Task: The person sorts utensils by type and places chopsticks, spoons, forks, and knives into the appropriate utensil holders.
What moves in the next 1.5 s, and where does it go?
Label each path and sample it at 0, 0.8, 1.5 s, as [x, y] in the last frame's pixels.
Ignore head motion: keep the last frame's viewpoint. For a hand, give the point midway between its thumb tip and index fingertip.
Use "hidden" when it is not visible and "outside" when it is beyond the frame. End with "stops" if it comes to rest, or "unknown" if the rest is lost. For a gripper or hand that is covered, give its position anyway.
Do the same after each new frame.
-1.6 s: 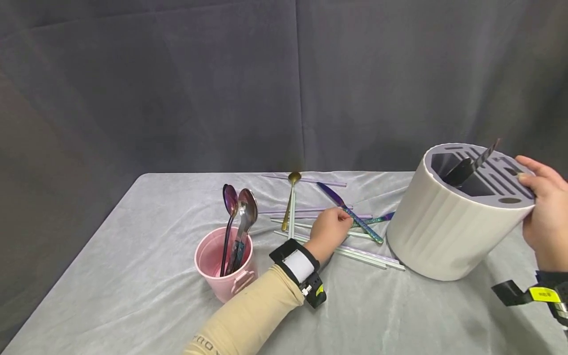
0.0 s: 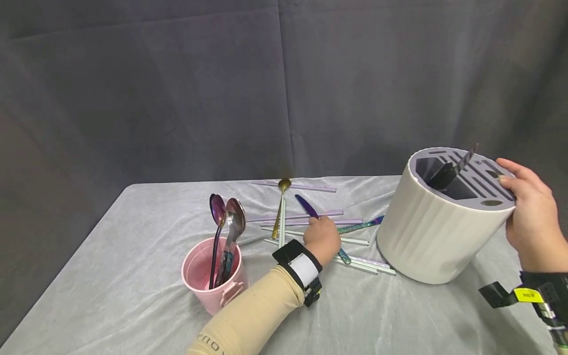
iridescent table knife: [321, 227] [336, 209] [386, 136]
left hand: [326, 227] [334, 213] [392, 147]

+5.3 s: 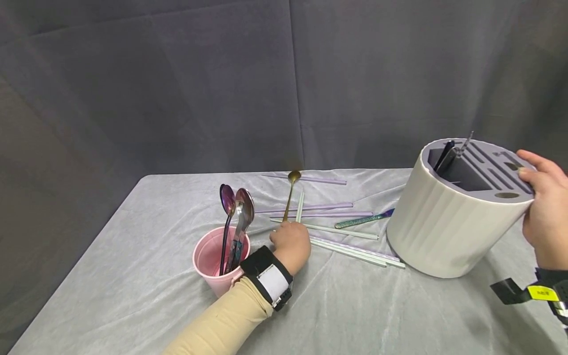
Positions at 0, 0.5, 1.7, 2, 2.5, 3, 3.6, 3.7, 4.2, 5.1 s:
pale green chopstick: [298, 219] [302, 220] [317, 206] [320, 193] [327, 179] [329, 171] [349, 160] [352, 162] [363, 159] [393, 153]
left hand: [295, 230] [298, 232] [315, 215] [323, 208] [333, 200] [342, 194] [371, 182] [374, 182] [392, 175] [420, 166]

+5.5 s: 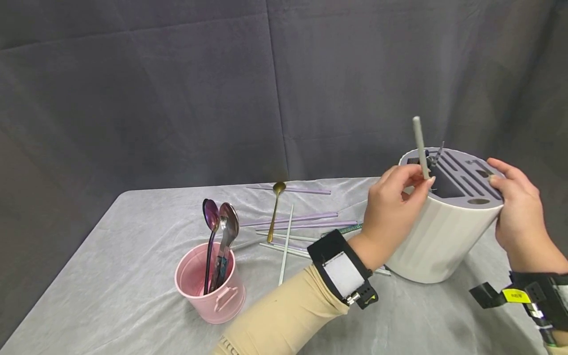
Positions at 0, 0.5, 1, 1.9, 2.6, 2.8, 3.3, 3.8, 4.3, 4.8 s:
pale green chopstick: [424, 163] [454, 144] [445, 177] [451, 184] stops
pale green chopstick: [287, 245] [287, 245] [287, 245] [286, 239] [299, 243] [299, 244] [298, 247] [305, 243] [312, 227] [315, 211]
left hand: [422, 179] [432, 182] [425, 185] [297, 243] [296, 244] [295, 246] [295, 247] [306, 232] [315, 221] [318, 210]

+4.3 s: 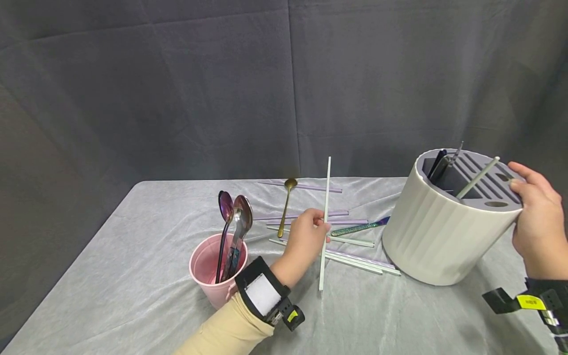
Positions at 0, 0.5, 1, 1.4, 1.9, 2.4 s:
pale green chopstick: [325, 224] [329, 208] [336, 189] [345, 173] [357, 151] [374, 137]
left hand: [326, 218] [330, 207] [338, 194] [350, 181] [368, 162] [385, 150]

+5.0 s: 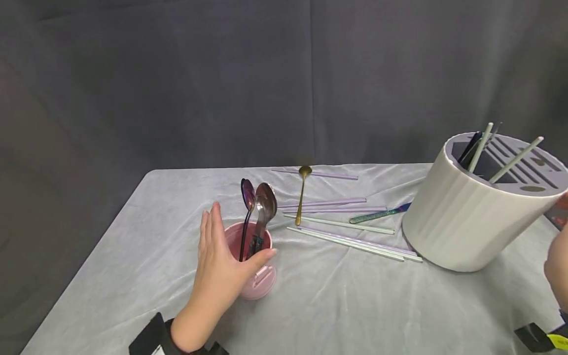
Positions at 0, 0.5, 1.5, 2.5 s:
left hand: [249, 221] [249, 237] [251, 243] [250, 243]

